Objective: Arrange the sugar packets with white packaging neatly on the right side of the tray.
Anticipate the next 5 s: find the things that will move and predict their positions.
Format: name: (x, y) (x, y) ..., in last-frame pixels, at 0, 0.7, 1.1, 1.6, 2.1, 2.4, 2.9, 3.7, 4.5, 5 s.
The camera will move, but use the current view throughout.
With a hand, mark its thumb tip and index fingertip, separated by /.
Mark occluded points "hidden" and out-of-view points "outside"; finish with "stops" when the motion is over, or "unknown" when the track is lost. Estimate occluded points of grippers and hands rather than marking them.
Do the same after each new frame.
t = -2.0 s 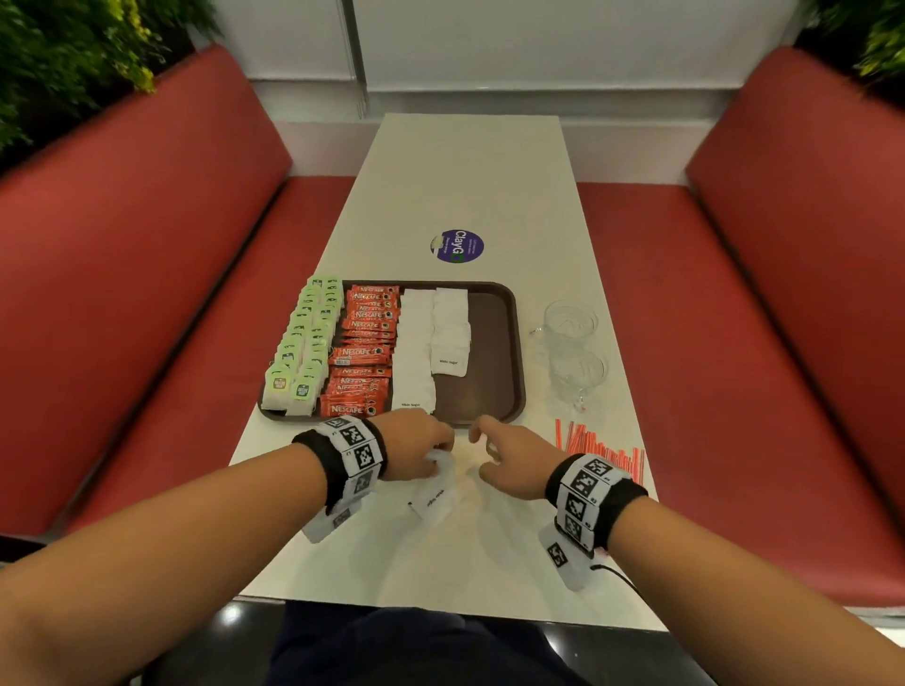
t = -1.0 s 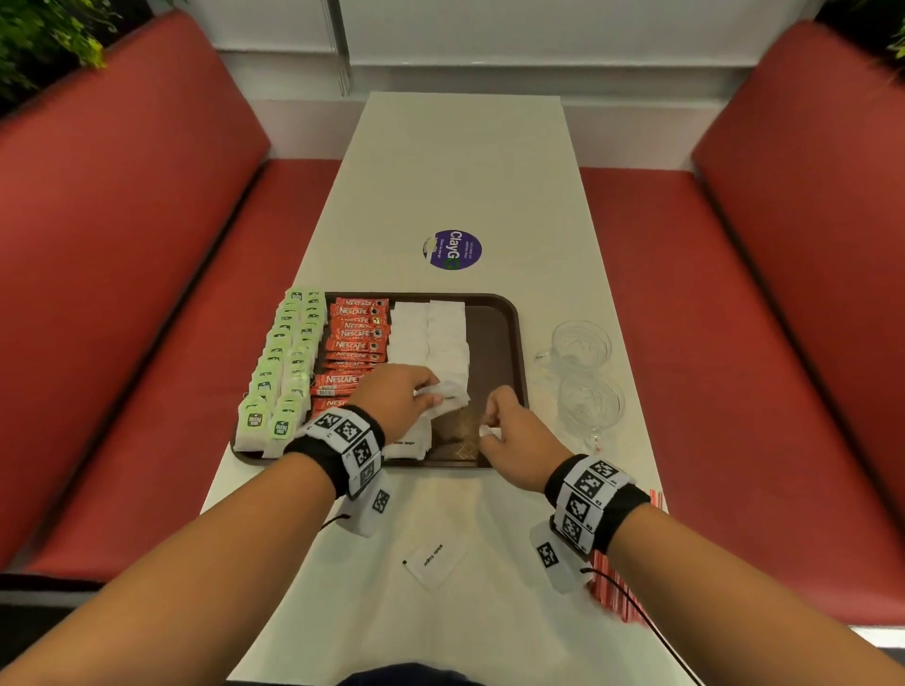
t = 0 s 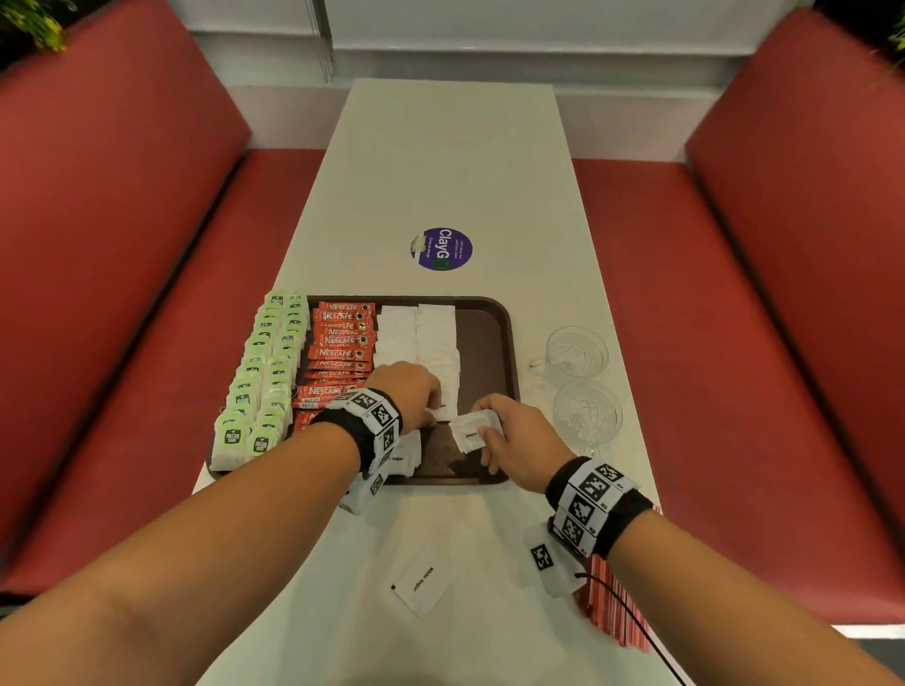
white sugar packet: (475, 430) (437, 405) (439, 421) (435, 428) (435, 428) (435, 428) hidden hidden hidden hidden
white sugar packet: (421, 581) (421, 581) (414, 582) (423, 536) (441, 481) (439, 470) (427, 431) (439, 434) (428, 445) (439, 457)
left hand: (439, 416)/(435, 404) (428, 396)/(419, 391) (432, 415)/(418, 400) (429, 409)/(414, 413) (441, 508)/(417, 502) (427, 482)/(423, 478) (419, 441)/(411, 416) (432, 434)/(414, 394) (385, 449)/(390, 440) (439, 442)/(437, 439)
right hand: (482, 424)/(471, 418) (445, 487)/(453, 470) (421, 588)/(411, 540) (428, 548)/(436, 535) (444, 478)/(450, 477) (438, 483)/(445, 478) (482, 464)/(474, 453) (461, 433)/(454, 419) (434, 435)/(455, 397) (465, 427)/(465, 420)

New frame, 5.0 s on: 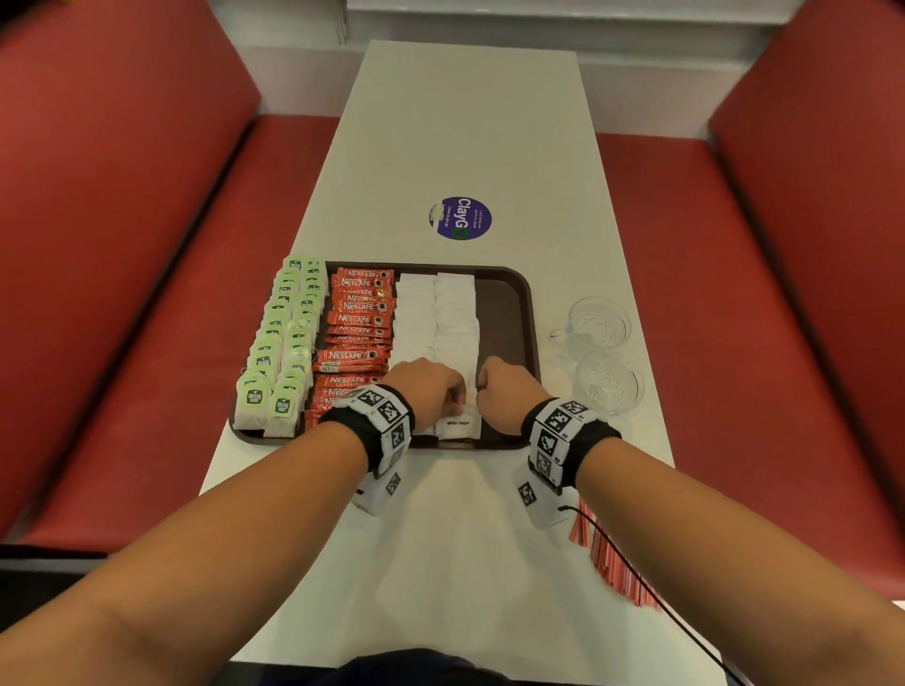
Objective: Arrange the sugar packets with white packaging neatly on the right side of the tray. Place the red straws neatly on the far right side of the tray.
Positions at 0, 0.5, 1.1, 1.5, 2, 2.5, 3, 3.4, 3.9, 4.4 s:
bunch of red straws: hidden hidden hidden (659, 544) (636, 533) (591, 517) (567, 500) (560, 498) (559, 460) (543, 436)
bunch of red straws: (614, 560) (614, 560) (614, 560) (602, 534) (593, 544) (563, 540) (529, 534) stops
left hand: (459, 408)/(457, 405) (443, 418)/(429, 396) (510, 412)/(507, 406) (632, 483)/(657, 483) (645, 516)/(649, 514) (585, 517)/(577, 494) (553, 501)/(547, 483) (551, 497)/(542, 485) (560, 475)/(534, 455) (558, 452)/(542, 417)
right hand: (485, 394)/(485, 388) (463, 414)/(487, 414) (516, 419)/(525, 426) (656, 523)/(695, 535) (624, 558)/(658, 530) (590, 525)/(605, 519) (582, 509)/(583, 505) (580, 512)/(575, 501) (553, 478)/(557, 464) (549, 413)/(579, 462)

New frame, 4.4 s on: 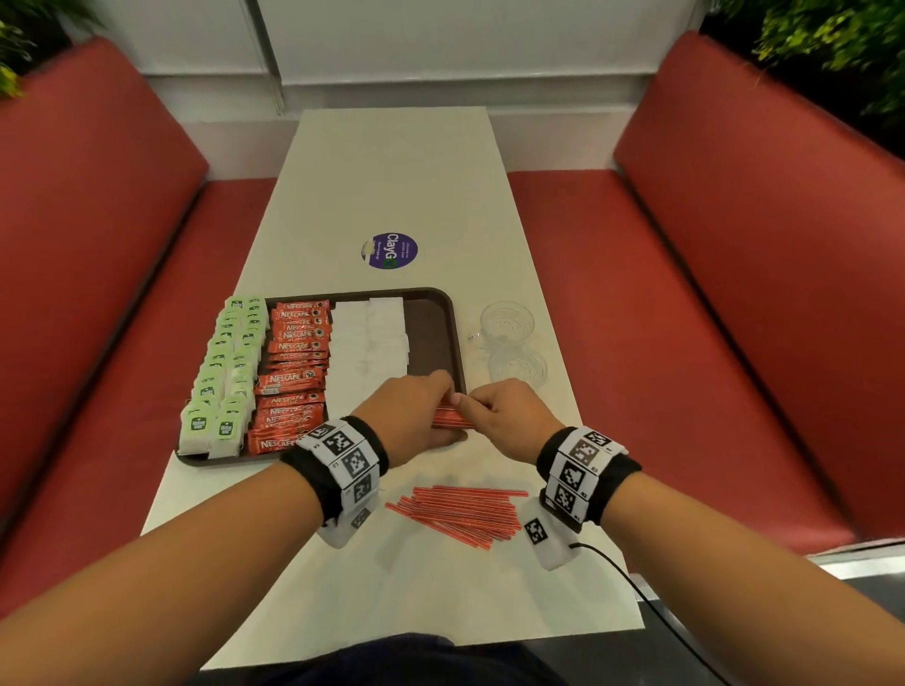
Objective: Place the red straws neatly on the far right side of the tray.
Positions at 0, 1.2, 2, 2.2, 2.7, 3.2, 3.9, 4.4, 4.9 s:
bunch of red straws: (451, 416) (426, 359) (399, 360) (407, 326) (433, 331) (439, 335) (438, 329) (437, 326) (430, 331)
left hand: (466, 428)/(449, 400) (422, 327)/(419, 339) (415, 373)/(392, 379) (421, 333)/(396, 341) (447, 334)/(430, 337) (451, 355)/(423, 333) (437, 375)/(435, 326) (448, 364)/(445, 333) (440, 481)/(455, 444)
right hand: (453, 395)/(480, 432) (432, 316)/(437, 355) (432, 318)/(439, 343) (458, 368)/(458, 374) (458, 393)/(460, 393) (464, 424)/(464, 393) (463, 436)/(465, 396) (466, 430)/(467, 392) (475, 454)/(481, 432)

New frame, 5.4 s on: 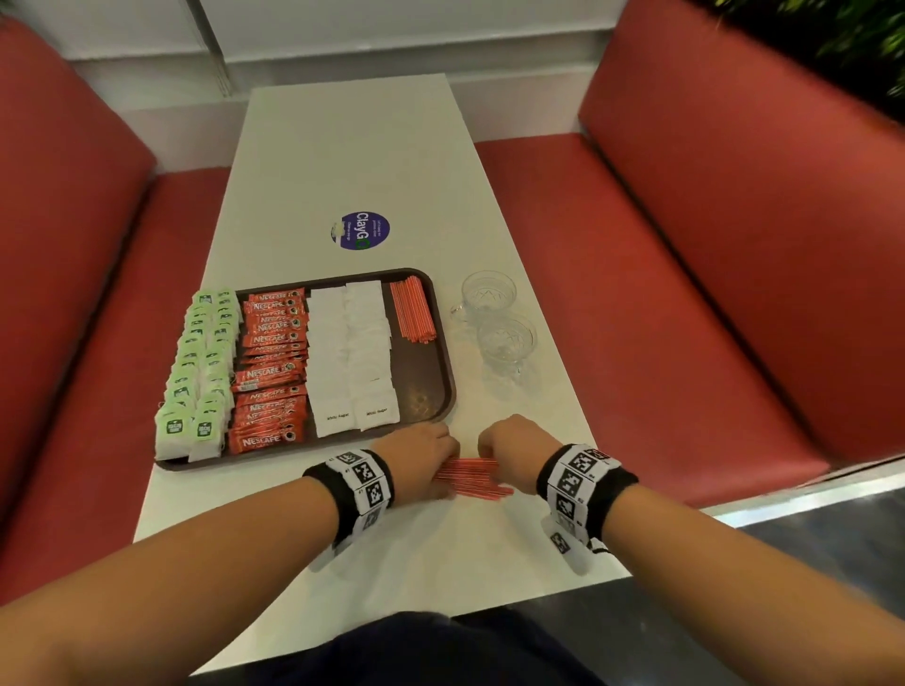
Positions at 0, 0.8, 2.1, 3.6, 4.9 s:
bunch of red straws: (471, 477) (452, 465) (409, 378) (395, 357) (426, 365)
left hand: (459, 492)/(453, 458) (436, 462)/(434, 454) (429, 391)/(397, 359) (403, 360)/(389, 371) (433, 390)/(407, 381)
right hand: (494, 467)/(489, 460) (477, 474)/(477, 473) (418, 353)/(432, 377) (432, 363)/(450, 382) (448, 394)/(454, 390)

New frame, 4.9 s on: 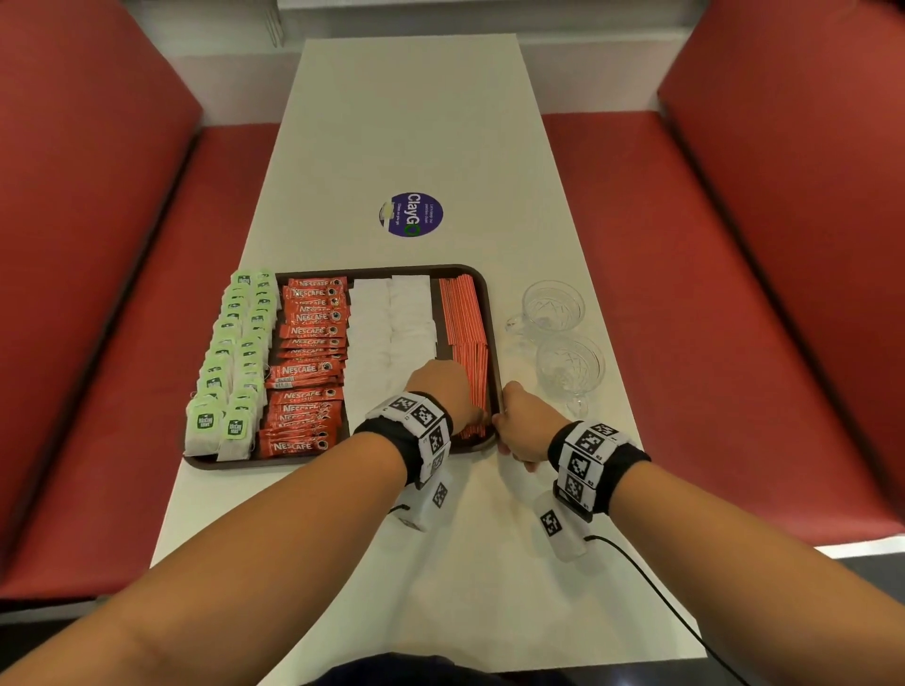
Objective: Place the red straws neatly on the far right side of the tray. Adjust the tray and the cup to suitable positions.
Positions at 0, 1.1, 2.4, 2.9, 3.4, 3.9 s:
bunch of red straws: (474, 379) (462, 286) stops
brown tray of sachets: (348, 362) (357, 354) (359, 274) stops
clear glass cup: (552, 310) (552, 310) hidden (554, 305) (561, 303) (529, 233)
clear glass cup: (568, 368) (568, 368) (568, 368) (568, 368) (570, 355) (556, 323)
left hand: (479, 411)/(451, 396) (257, 455)/(208, 402) (317, 314)/(272, 250) (543, 339)/(545, 275) (539, 325)/(564, 269) (518, 253)/(533, 197)
right hand: (495, 416)/(502, 412) (440, 435)/(484, 353) (439, 311)/(447, 291) (553, 403)/(579, 320) (560, 389)/(583, 326) (574, 352)/(541, 277)

